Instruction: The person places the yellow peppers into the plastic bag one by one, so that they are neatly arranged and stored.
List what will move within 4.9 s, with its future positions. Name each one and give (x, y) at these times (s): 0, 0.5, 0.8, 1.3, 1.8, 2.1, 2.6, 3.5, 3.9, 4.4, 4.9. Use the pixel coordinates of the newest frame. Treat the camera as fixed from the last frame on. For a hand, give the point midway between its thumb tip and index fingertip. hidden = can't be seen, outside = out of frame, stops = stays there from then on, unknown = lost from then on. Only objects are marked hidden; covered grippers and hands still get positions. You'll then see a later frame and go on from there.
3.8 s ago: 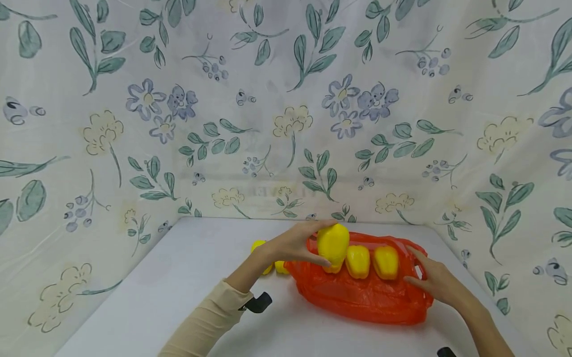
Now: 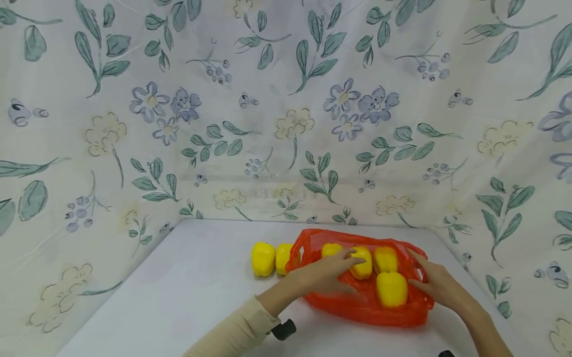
yellow bell pepper: (263, 259) (263, 259) (263, 259) (263, 259) (263, 259) (262, 259) (261, 255) (289, 228) (312, 230) (350, 259) (357, 262)
left hand: (355, 278) (279, 241) (259, 244) (260, 250) (260, 259) (260, 259) (258, 253) (282, 228) (306, 231) (343, 258) (350, 261)

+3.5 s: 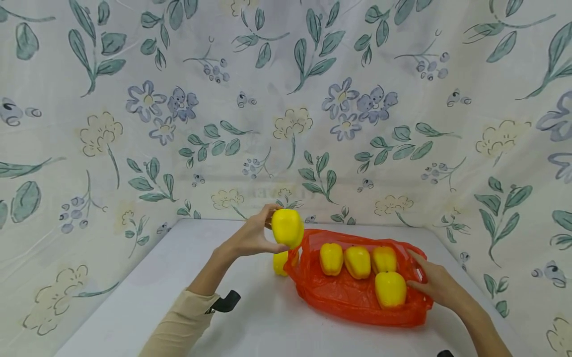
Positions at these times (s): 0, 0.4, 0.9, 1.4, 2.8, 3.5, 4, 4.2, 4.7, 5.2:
yellow bell pepper: (288, 228) (311, 231) (349, 260) (355, 262) (361, 285) stops
left hand: (280, 229) (305, 232) (342, 258) (348, 261) (354, 282) (344, 275) (294, 236) (281, 234) (278, 244) (280, 258)

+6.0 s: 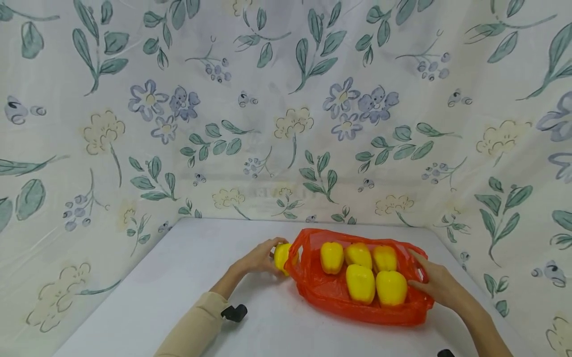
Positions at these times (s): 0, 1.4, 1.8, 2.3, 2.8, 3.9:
yellow bell pepper: (282, 258) (320, 229) (331, 252) (333, 270) (331, 277) (330, 278)
left hand: (282, 258) (315, 229) (328, 252) (330, 270) (327, 277) (326, 274)

